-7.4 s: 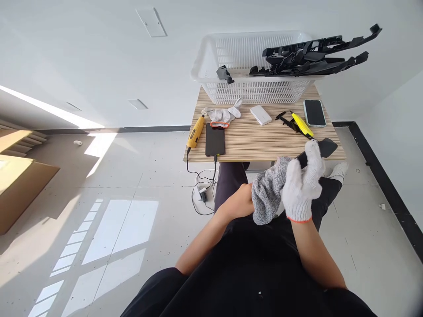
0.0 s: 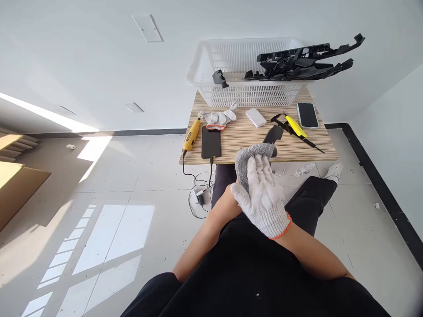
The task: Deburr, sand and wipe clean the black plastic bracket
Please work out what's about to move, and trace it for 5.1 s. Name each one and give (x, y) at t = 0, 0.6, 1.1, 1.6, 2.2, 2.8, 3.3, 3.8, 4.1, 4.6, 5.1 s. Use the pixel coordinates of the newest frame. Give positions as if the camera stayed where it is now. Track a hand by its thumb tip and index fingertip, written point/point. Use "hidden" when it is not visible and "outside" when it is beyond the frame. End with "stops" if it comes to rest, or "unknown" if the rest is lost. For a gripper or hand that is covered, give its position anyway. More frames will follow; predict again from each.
long black plastic bracket: hidden (253, 155) (256, 152) (253, 163) (250, 160) (238, 172) (239, 168) (241, 167) (241, 167) (251, 160) (252, 161)
gray cleaning cloth: (250, 158) (239, 171) (248, 165) (256, 157) (252, 160) (260, 147) (251, 157) (250, 160) (254, 158) (250, 168) (253, 165)
right hand: (231, 191)/(249, 163) (223, 200)/(240, 171) (237, 184)/(246, 164) (239, 185)/(249, 164) (243, 182)/(242, 167) (256, 163)/(249, 151) (243, 176)/(237, 163) (243, 175)/(237, 165) (248, 175)/(243, 160) (244, 181)/(243, 166) (247, 182)/(248, 164)

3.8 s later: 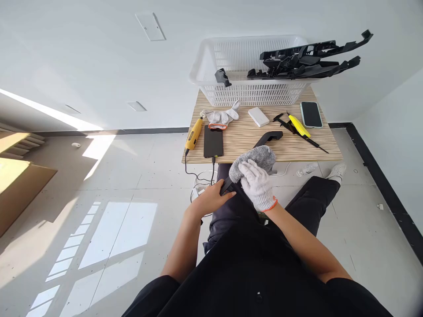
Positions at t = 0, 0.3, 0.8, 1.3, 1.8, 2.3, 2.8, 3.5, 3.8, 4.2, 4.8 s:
long black plastic bracket: (243, 166) (244, 167) (253, 160) (254, 161) stops
gray cleaning cloth: (252, 159) (257, 158) (252, 168) (255, 165) (250, 170) (257, 164) (252, 167) (252, 167) (253, 165) (253, 166) (250, 169)
right hand: (245, 175)/(239, 165) (250, 175)/(246, 160) (246, 180)/(245, 166) (249, 182)/(250, 163) (246, 181)/(248, 169) (245, 175)/(256, 159) (248, 174)/(250, 169) (250, 174)/(252, 165) (248, 171)/(253, 165) (249, 173)/(252, 165) (250, 171)/(251, 174)

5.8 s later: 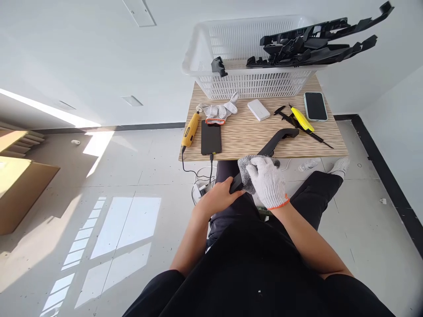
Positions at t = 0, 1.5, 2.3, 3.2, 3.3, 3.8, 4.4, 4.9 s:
right hand: (251, 165)/(252, 163) (260, 169)/(253, 162) (261, 170)/(255, 162) (260, 166)/(254, 161) (259, 166)/(254, 161) (258, 165)/(253, 159) (257, 166)/(252, 161) (256, 165)/(256, 155)

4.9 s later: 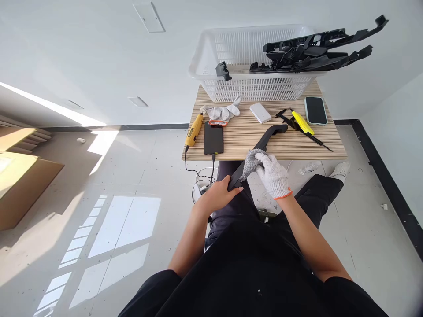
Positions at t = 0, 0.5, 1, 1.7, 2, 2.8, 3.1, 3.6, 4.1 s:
long black plastic bracket: (251, 156) (250, 154) (251, 155) (252, 158) (252, 159) (254, 162) (255, 161) (253, 167) (254, 166)
gray cleaning cloth: (252, 162) (249, 164) (248, 167) (247, 170) (245, 174) (237, 180) (243, 178) (261, 163) (256, 172)
right hand: (257, 165)/(257, 156) (256, 167)/(251, 159) (254, 169)/(249, 163) (254, 171)/(248, 167) (253, 173)/(246, 171) (242, 187)/(229, 182) (252, 178)/(241, 168) (269, 166)/(262, 152) (260, 178)/(260, 163)

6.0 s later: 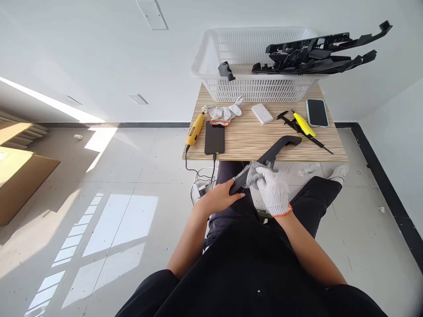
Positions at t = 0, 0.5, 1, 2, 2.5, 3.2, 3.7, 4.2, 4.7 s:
right hand: (262, 178)/(257, 169) (262, 177)/(257, 168) (263, 176)/(257, 169) (264, 176)/(258, 170) (261, 176)/(256, 168) (262, 176)/(256, 168) (264, 179)/(260, 167) (265, 174)/(265, 163) (262, 173)/(255, 171)

